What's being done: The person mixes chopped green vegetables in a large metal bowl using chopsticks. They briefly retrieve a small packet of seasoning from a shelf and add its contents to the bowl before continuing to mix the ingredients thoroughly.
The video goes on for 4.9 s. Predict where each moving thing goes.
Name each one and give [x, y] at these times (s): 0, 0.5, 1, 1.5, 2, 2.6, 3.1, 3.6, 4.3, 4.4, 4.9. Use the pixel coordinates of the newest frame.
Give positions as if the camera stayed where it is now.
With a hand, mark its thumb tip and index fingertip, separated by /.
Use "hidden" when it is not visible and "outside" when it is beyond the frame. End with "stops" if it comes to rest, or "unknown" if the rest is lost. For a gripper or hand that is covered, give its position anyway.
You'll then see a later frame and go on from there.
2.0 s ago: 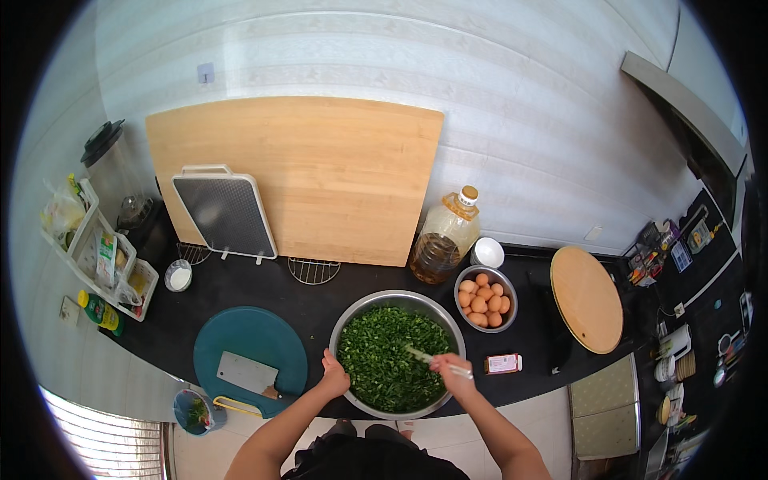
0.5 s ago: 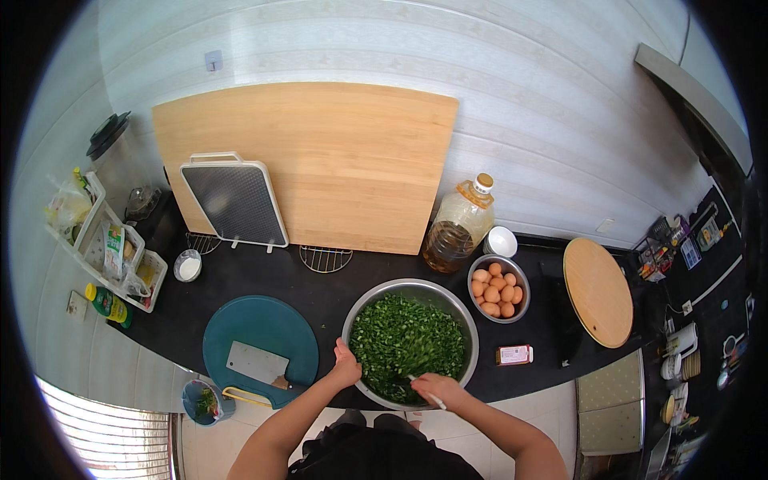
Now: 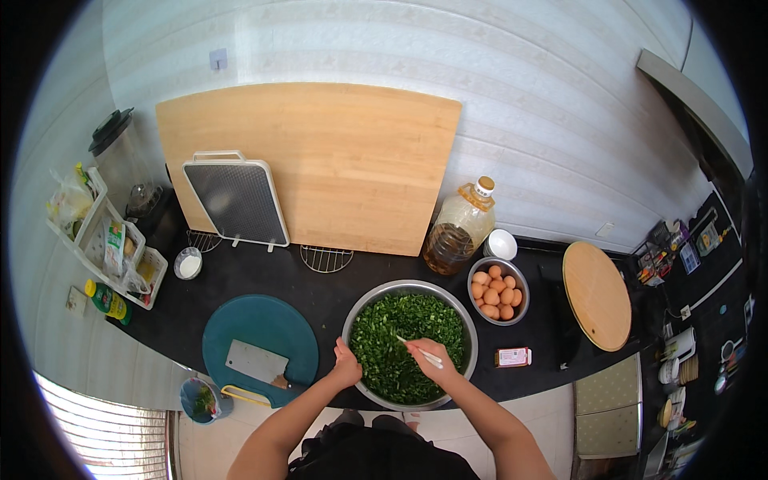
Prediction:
pair of pale chopsticks: [420, 352] [435, 371] [448, 347] [434, 370] [437, 372] [443, 355] [408, 374] [428, 355] [435, 342] [416, 346] [448, 362]
right hand: [411, 347]/[409, 344] [435, 369]/[429, 370] [445, 342]/[440, 343] [425, 366]/[424, 363] [429, 369]/[431, 371] [436, 350]/[434, 351] [403, 373]/[401, 369] [420, 352]/[418, 352] [426, 336]/[425, 336] [409, 339]/[408, 338] [442, 358]/[440, 356]

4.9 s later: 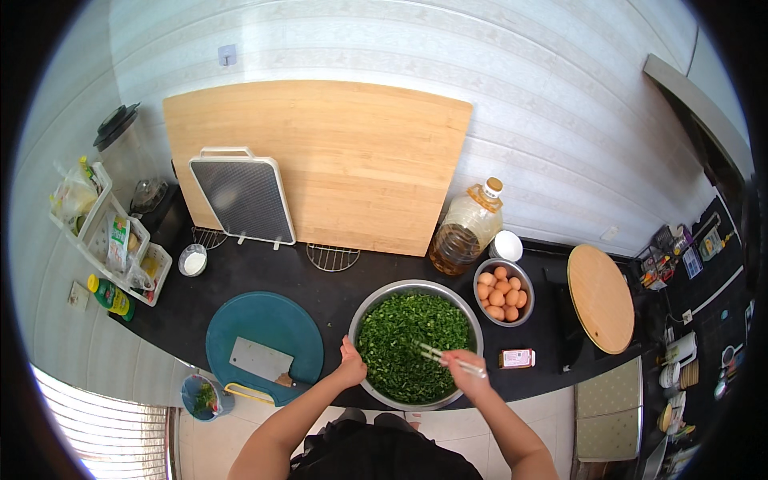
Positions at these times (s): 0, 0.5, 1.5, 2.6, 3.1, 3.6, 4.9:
pair of pale chopsticks: [452, 361] [423, 335] [429, 329] [413, 363] [412, 360] [421, 394] [436, 386]
left hand: [363, 364]/[342, 334] [363, 363]/[341, 336] [362, 363]/[342, 333] [361, 341]/[347, 319] [354, 341]/[347, 310] [357, 345]/[348, 313] [356, 347]/[347, 316]
right hand: [447, 358]/[445, 355] [415, 330]/[418, 335] [428, 330]/[429, 328] [412, 362]/[413, 362] [408, 361]/[408, 359] [417, 396]/[417, 394] [431, 385]/[429, 383]

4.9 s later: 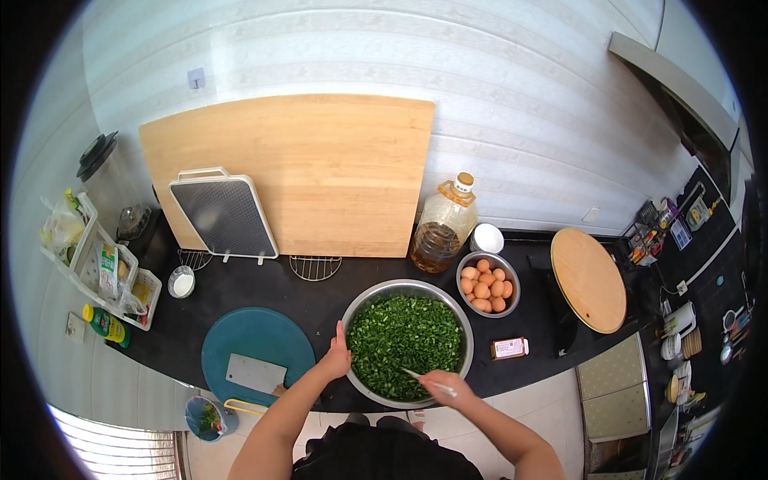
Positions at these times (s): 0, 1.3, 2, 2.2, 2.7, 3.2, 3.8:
pair of pale chopsticks: [430, 383] [444, 352] [479, 355] [468, 348] [424, 380] [418, 343] [416, 342]
right hand: [425, 383]/[423, 381] [443, 351]/[439, 351] [475, 350]/[472, 352] [463, 340]/[460, 342] [420, 379]/[416, 374] [412, 342]/[408, 339] [410, 341]/[407, 339]

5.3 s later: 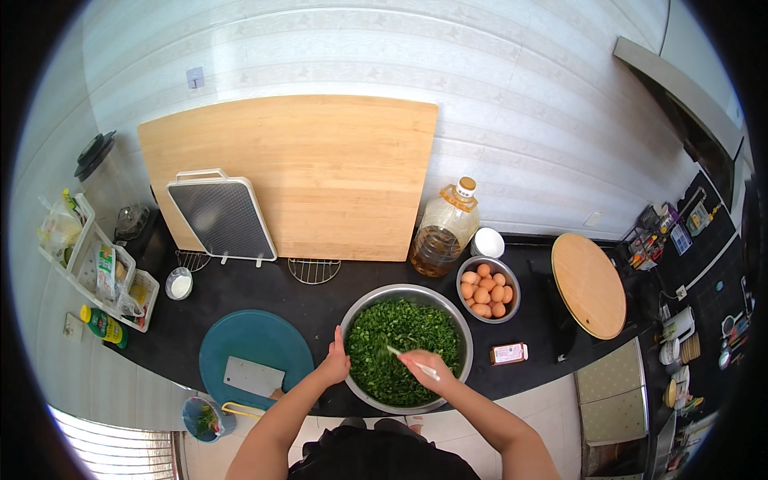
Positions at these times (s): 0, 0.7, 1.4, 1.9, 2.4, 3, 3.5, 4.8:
pair of pale chopsticks: [414, 364] [438, 374] [422, 355] [437, 344] [476, 348] [474, 355] [422, 372] [418, 401]
right hand: [406, 361]/[401, 359] [432, 372]/[429, 369] [411, 351]/[407, 347] [428, 341]/[424, 337] [471, 340]/[468, 342] [472, 347]/[470, 351] [411, 368]/[405, 365] [410, 402]/[405, 398]

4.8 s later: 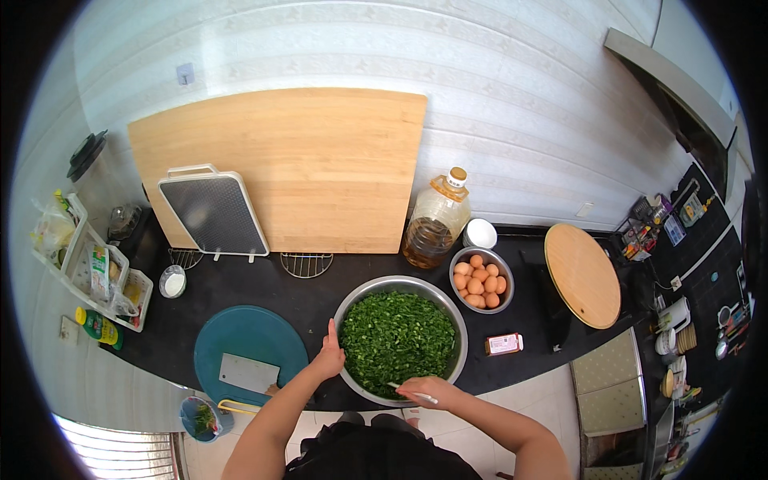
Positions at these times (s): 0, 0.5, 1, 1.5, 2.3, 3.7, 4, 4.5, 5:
pair of pale chopsticks: [413, 392] [412, 356] [446, 373] stops
small red and white seasoning box: [504, 344] [504, 344] [504, 344] [504, 344] [513, 345] [651, 348] [656, 319] [668, 262] [654, 210]
left hand: [341, 351]/[327, 320] [340, 350]/[327, 319] [344, 350]/[330, 320] [337, 347]/[325, 316] [500, 362]/[506, 337] [646, 355]/[651, 338] [652, 329]/[656, 309] [646, 291]/[647, 274] [647, 275]/[650, 259]
right hand: [405, 394]/[400, 391] [401, 355]/[396, 351] [449, 370]/[454, 358] [436, 369]/[462, 361] [528, 386]/[548, 373] [646, 354]/[646, 356] [654, 326]/[655, 326] [667, 267]/[668, 268] [653, 215]/[654, 216]

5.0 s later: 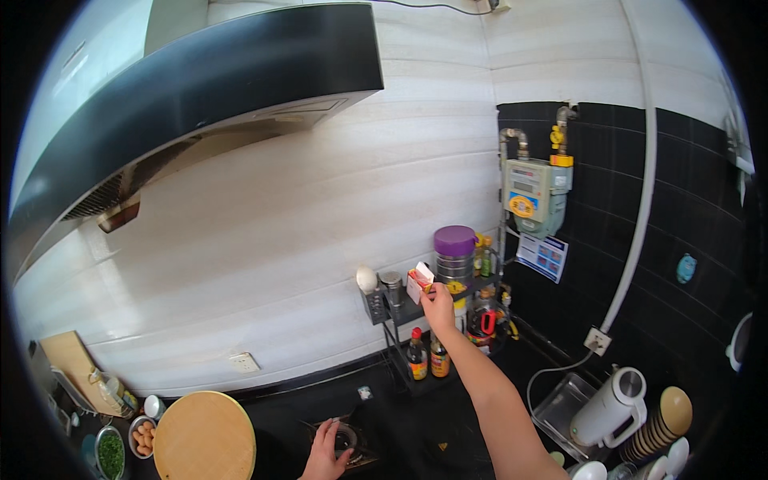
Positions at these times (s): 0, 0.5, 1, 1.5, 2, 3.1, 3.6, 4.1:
white printed seasoning packet: [464, 358] [464, 358] [473, 354] [411, 427] outside [105, 449] [93, 441] [94, 440]
left hand: [349, 451]/[338, 423] [350, 446]/[343, 416] [377, 442]/[373, 415] [356, 477]/[348, 456] outside unknown
right hand: [423, 292]/[430, 290] [428, 296]/[436, 286] [485, 351]/[485, 349] [428, 413]/[429, 410] outside [107, 442]/[110, 442] [98, 434]/[102, 435] [100, 432]/[104, 434]

